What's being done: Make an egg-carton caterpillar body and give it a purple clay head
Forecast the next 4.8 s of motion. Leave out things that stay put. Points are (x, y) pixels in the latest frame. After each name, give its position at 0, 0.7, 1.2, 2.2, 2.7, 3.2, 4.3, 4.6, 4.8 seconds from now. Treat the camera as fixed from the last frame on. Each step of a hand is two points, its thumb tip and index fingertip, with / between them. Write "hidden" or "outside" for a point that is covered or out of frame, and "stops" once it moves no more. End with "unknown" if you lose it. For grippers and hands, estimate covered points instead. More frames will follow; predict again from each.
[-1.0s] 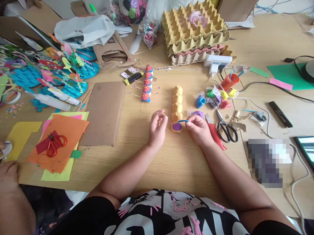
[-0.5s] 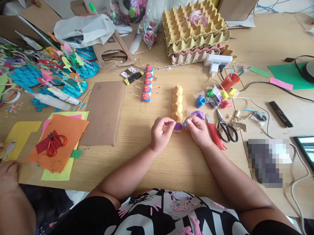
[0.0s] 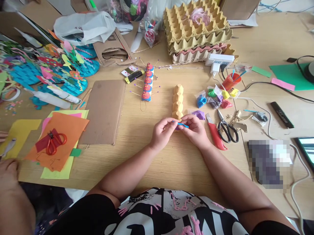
right hand: (180, 127)/(182, 123) (183, 124)/(184, 126) (182, 123)/(181, 123) (189, 119)/(185, 120) (181, 123)/(182, 123) (181, 123)/(180, 125) (178, 126)/(179, 123) stops

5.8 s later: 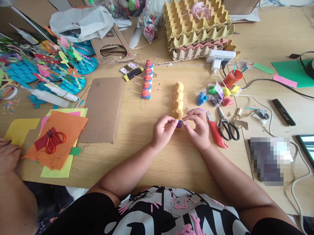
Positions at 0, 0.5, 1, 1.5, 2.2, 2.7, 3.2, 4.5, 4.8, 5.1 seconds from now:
right hand: (183, 121)/(183, 120) (181, 122)/(179, 122) (190, 115)/(189, 117) (196, 109)/(198, 113) (181, 122)/(183, 114) (180, 124)/(183, 120) (180, 123)/(182, 122) stops

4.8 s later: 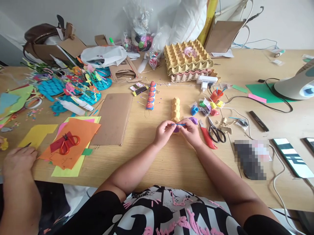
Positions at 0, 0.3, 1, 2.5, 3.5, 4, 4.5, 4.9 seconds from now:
left hand: (176, 124)/(175, 125) (178, 125)/(176, 126) (176, 125)/(176, 127) (177, 126)/(176, 129) (177, 127)/(177, 128) (176, 125)/(176, 132) (179, 129)/(177, 125) (177, 128)/(177, 126)
right hand: (177, 125)/(177, 125) (177, 127)/(177, 127) (177, 127)/(177, 127) (177, 129)/(178, 130) (178, 129)/(178, 128) (180, 127)/(181, 134) (184, 125)/(183, 132) (183, 125)/(183, 128)

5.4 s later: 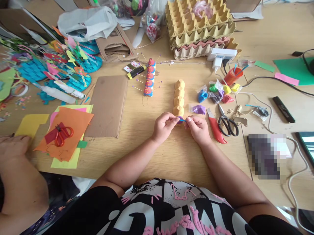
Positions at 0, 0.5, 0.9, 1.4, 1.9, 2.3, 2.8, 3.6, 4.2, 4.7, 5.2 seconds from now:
left hand: (180, 117)/(178, 121) (182, 120)/(180, 115) (181, 119)/(180, 118) (180, 118)/(179, 123) (182, 120)/(181, 119) (181, 119)/(180, 118) (180, 117)/(178, 122) (182, 123)/(180, 114) (185, 123)/(185, 119) (184, 123)/(184, 122) (183, 121)/(183, 119)
right hand: (186, 117)/(186, 128) (183, 120)/(186, 117) (183, 121)/(184, 119) (183, 119)/(184, 127) (185, 118)/(185, 122) (185, 119)/(185, 122) (185, 119)/(183, 129) (186, 118)/(184, 129) (186, 118)/(185, 130) (183, 120)/(185, 131) (193, 113)/(192, 115)

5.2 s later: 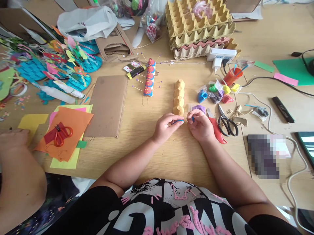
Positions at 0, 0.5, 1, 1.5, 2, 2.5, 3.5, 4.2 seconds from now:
right hand: (193, 113)/(192, 115) (184, 119)/(185, 125) (190, 115)/(186, 124) (187, 116)/(187, 124) (185, 119)/(185, 120) (182, 122)/(185, 123) (184, 120)/(185, 123) (185, 119)/(185, 123)

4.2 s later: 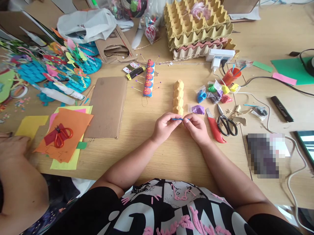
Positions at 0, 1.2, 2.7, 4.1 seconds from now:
left hand: (181, 120)/(181, 117) (182, 121)/(182, 118) (182, 121)/(181, 118) (181, 118)/(177, 124)

